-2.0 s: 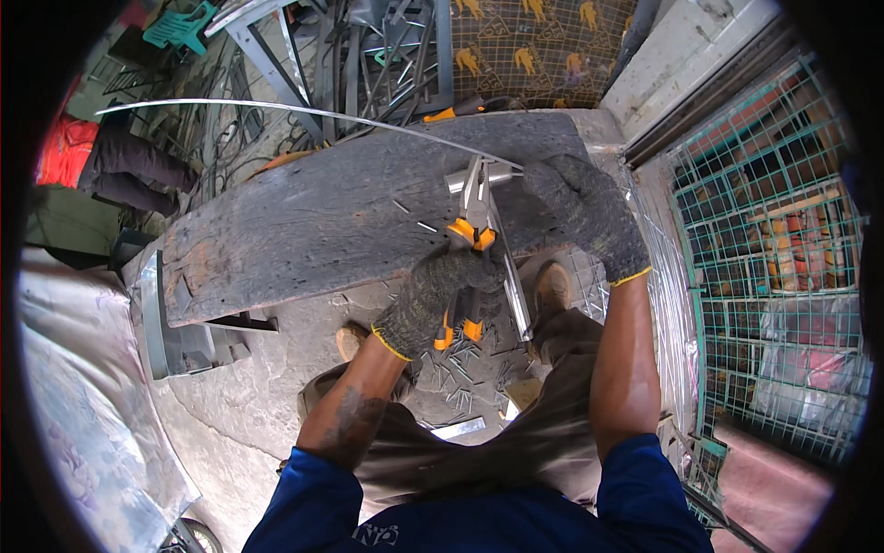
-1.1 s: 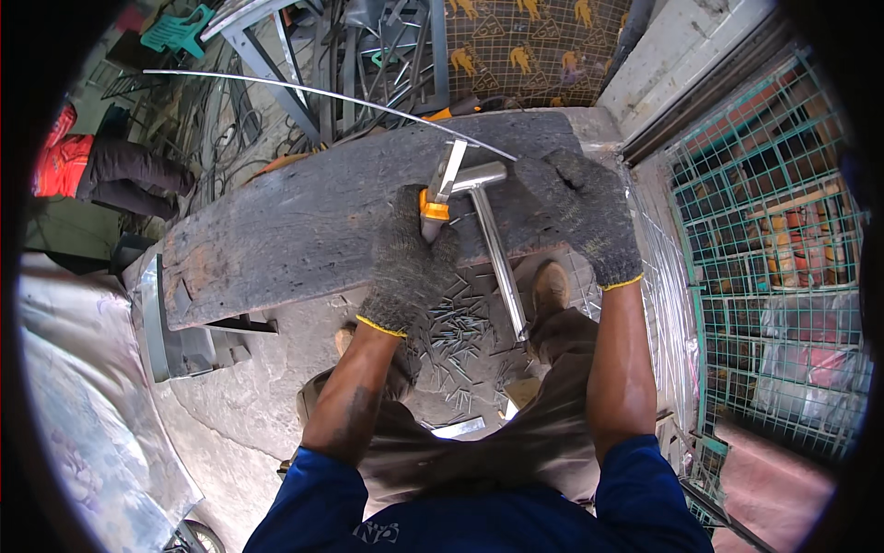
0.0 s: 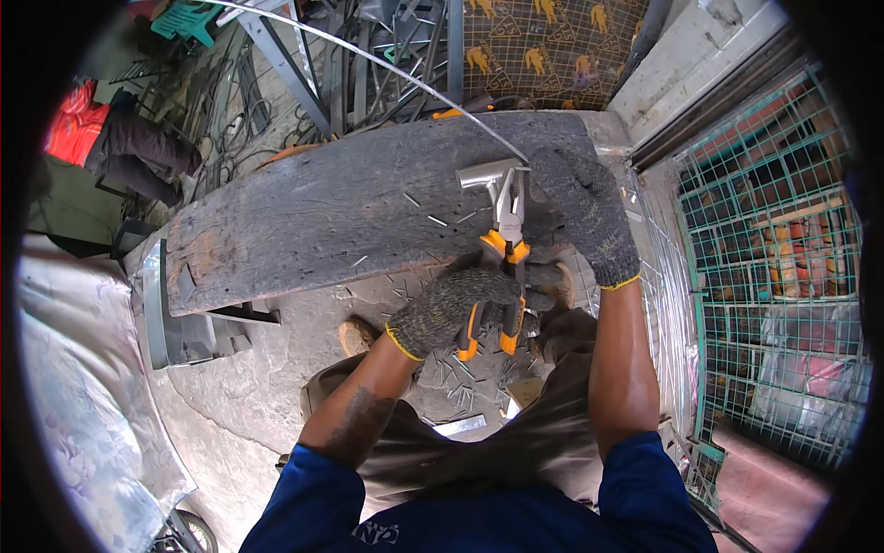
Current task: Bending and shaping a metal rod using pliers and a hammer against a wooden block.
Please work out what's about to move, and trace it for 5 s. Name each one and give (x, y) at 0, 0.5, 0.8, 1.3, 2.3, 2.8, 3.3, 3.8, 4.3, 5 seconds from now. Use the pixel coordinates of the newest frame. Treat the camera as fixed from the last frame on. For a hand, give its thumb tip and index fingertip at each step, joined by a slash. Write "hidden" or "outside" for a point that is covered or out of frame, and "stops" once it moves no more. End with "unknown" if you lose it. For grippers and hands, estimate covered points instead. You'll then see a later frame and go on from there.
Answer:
orange-handled pliers: (506, 249) (502, 249) (486, 232) (486, 230) (509, 242) (507, 247) (500, 242) (490, 234) (503, 245) (495, 229)
long thin metal rod: (407, 76) (362, 93) (336, 110) (352, 83) (395, 70) (367, 81) (357, 96) (365, 82) (455, 87) (442, 77)
left hand: (496, 285)/(510, 275) (502, 281)/(507, 268) (492, 276)/(504, 259) (506, 267)/(511, 245) (498, 270)/(513, 269) (503, 291)/(518, 281) (500, 269)/(515, 264) (504, 267)/(511, 253) (519, 276)/(521, 261) (496, 250)/(489, 216)
right hand: (540, 176)/(537, 155) (534, 184)/(533, 161) (545, 179)/(541, 154) (546, 177)/(537, 154) (540, 172)/(527, 149) (524, 183)/(510, 159) (542, 178)/(532, 149) (538, 165)/(537, 144) (538, 186)/(533, 162) (531, 175)/(536, 161)

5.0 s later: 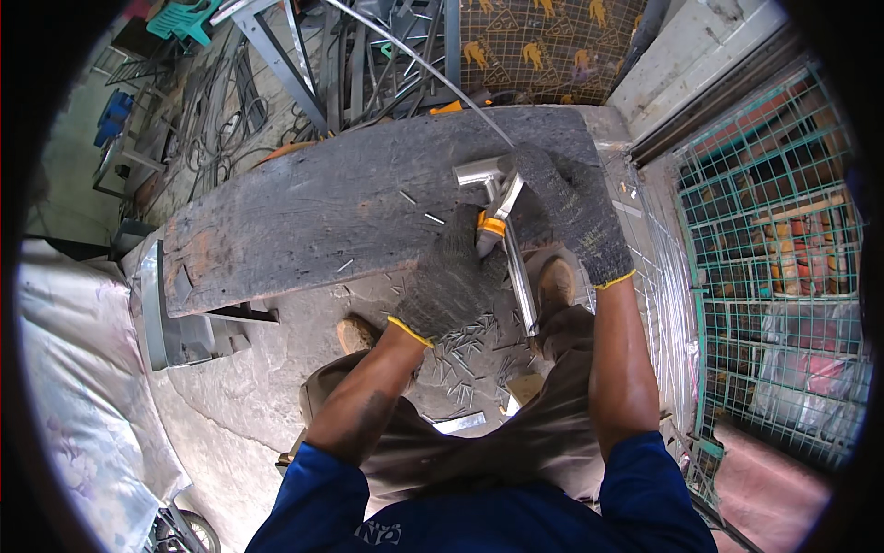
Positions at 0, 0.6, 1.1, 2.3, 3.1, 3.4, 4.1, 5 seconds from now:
orange-handled pliers: (490, 227) (492, 236) (506, 237) (383, 256) (307, 220) (310, 230) stops
long thin metal rod: (435, 72) (413, 99) (462, 69) (521, 73) (528, 97) (536, 101) (542, 104) (545, 106)
left hand: (493, 248)/(485, 214) (506, 260)/(503, 247) (522, 271)/(527, 260) (369, 279)/(365, 255) (346, 252)/(336, 230) (392, 268)/(390, 260) (421, 228)/(430, 210) (416, 233)/(426, 215)
right hand: (528, 171)/(533, 156) (519, 182)/(513, 162) (541, 166)/(530, 164) (553, 122)/(542, 138) (551, 136)/(538, 139) (566, 142)/(551, 125) (567, 135)/(553, 123) (573, 136)/(559, 132)

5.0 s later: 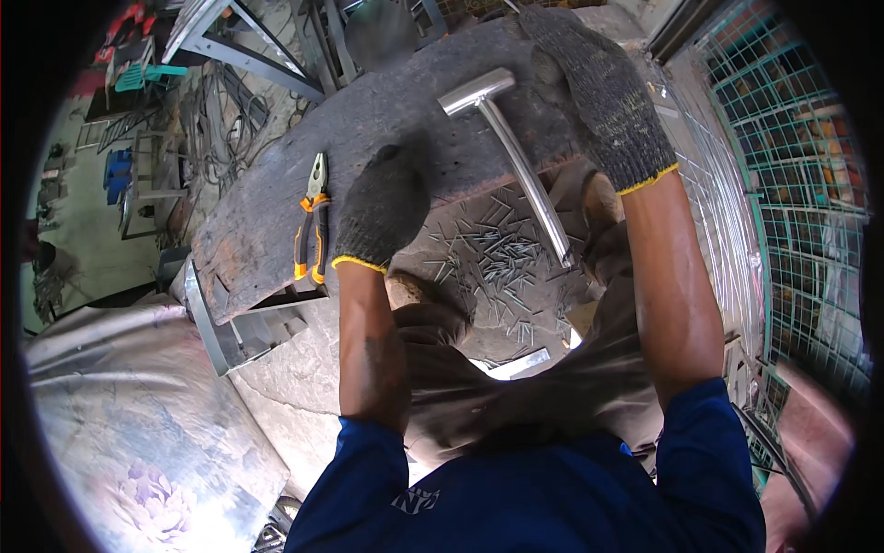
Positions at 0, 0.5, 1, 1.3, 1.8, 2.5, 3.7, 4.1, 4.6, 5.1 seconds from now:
steel hammer: (518, 156) (518, 156) (518, 156) (518, 156) (518, 156) (536, 145) (502, 146) (498, 146) (521, 131) (515, 137)
long thin metal rod: (511, 6) (509, 11) (468, 25) (448, 33) (371, 110) (428, 140) (495, 193) stops
left hand: (419, 177)/(427, 157) (389, 182)/(399, 161) (399, 209)/(401, 194) (404, 152)/(399, 129) (415, 131)/(440, 117) (461, 162)/(474, 162) (543, 295)/(541, 298) (541, 300)/(537, 303) (539, 304)/(534, 306) (537, 308)/(534, 316)
right hand: (555, 28)/(539, 30) (536, 24)/(519, 35) (543, 36)/(538, 35) (499, 90)/(489, 69) (441, 138)/(448, 112) (507, 139)/(520, 130) (483, 128)/(486, 101) (473, 118)/(485, 109) (498, 105)/(501, 105) (482, 114)/(496, 102)

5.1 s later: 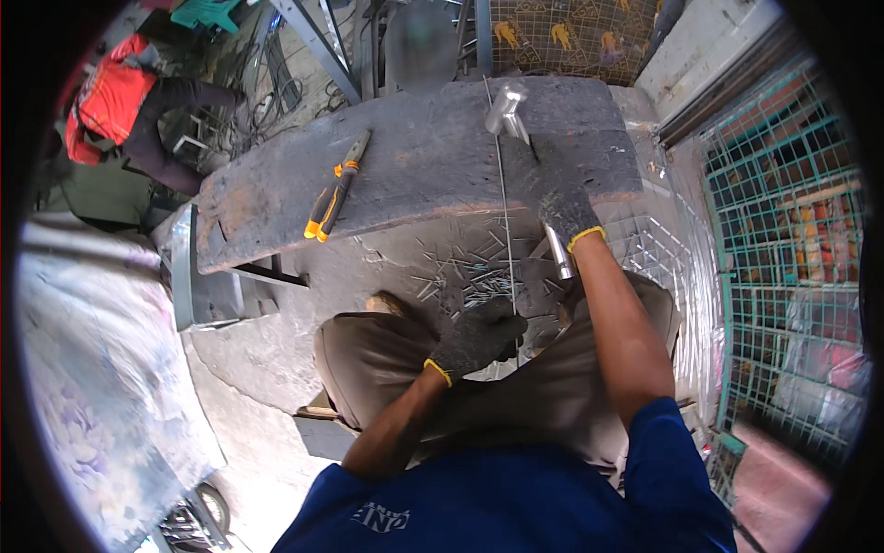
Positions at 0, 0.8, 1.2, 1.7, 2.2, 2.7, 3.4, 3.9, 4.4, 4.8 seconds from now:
steel hammer: (533, 173) (536, 144) (527, 148) (540, 135) (524, 140) (540, 164) (525, 165) (527, 139) (529, 150) (537, 139)
long thin metal rod: (506, 218) (501, 222) (501, 222) (504, 219) (501, 226) (495, 224) (492, 251) (487, 249) stops
left hand: (519, 325)/(514, 334) (519, 338)/(515, 342) (510, 357)/(514, 349) (507, 365)/(513, 353) (505, 365)/(509, 356) (509, 330)/(516, 322) (499, 343)/(498, 342) (481, 371)/(481, 366) (481, 384)/(484, 372) (477, 384)/(484, 371)
right hand: (511, 148)/(522, 143) (518, 131)/(531, 115) (511, 138)/(520, 121) (525, 123)/(530, 110) (506, 128)/(521, 107) (526, 143)/(532, 140) (511, 150)/(523, 149) (516, 122)/(517, 118) (522, 133)/(529, 128) (520, 122)/(528, 110)

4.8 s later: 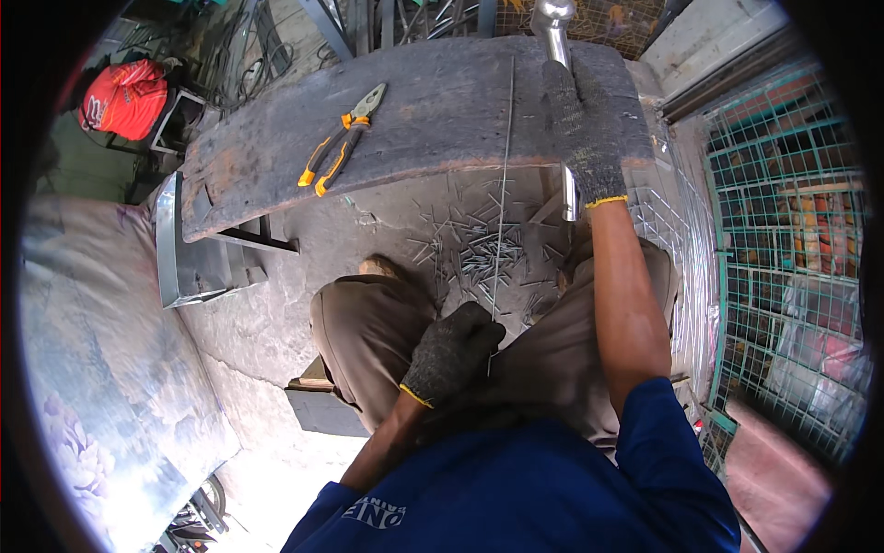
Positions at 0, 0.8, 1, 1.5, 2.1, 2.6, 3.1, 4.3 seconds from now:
steel hammer: (565, 97) (542, 119) (549, 101) (556, 106) (567, 121) (546, 112) (569, 121) (552, 115)
long thin metal rod: (501, 210) (506, 218) (508, 209) (506, 212) (572, 233) (574, 205) (544, 187) hidden
left hand: (490, 348)/(498, 334) (496, 342)/(494, 337) (499, 344)/(498, 338) (499, 345)/(496, 339) (552, 278)/(576, 269) (546, 262)/(593, 239) (553, 334)/(558, 317) outside
right hand: (547, 79)/(553, 69) (528, 92)/(529, 95) (537, 85)/(544, 78) (547, 86)/(553, 80) (555, 95)/(552, 103) (548, 87)/(539, 92) (561, 99)/(556, 115) (542, 101)/(541, 104)

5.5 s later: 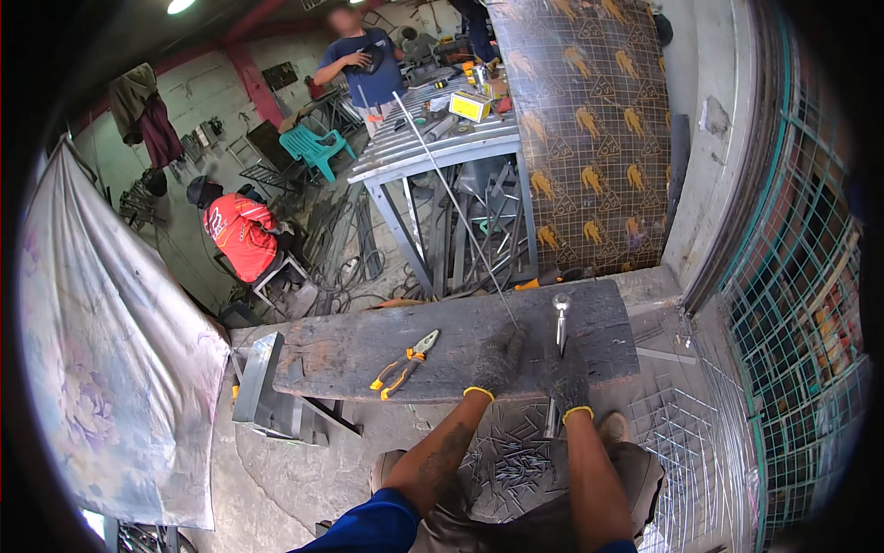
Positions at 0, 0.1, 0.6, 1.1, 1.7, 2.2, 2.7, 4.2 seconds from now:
long thin metal rod: (463, 218) (483, 226) (522, 352) (524, 362) (530, 353) (536, 339) (513, 284) (488, 331)
left hand: (519, 336)/(518, 331) (523, 350)/(522, 347) (529, 394)/(536, 398) (527, 397)/(539, 397) (540, 408)/(547, 408) (541, 408)/(551, 403) (532, 400)/(539, 390) (486, 359)/(500, 358)
right hand: (549, 343)/(558, 342) (552, 344)/(563, 342) (555, 346)/(571, 341) (552, 348)/(576, 342) (556, 350)/(576, 342) (555, 353)/(578, 340) (548, 367)/(562, 347) (540, 355)/(552, 346)

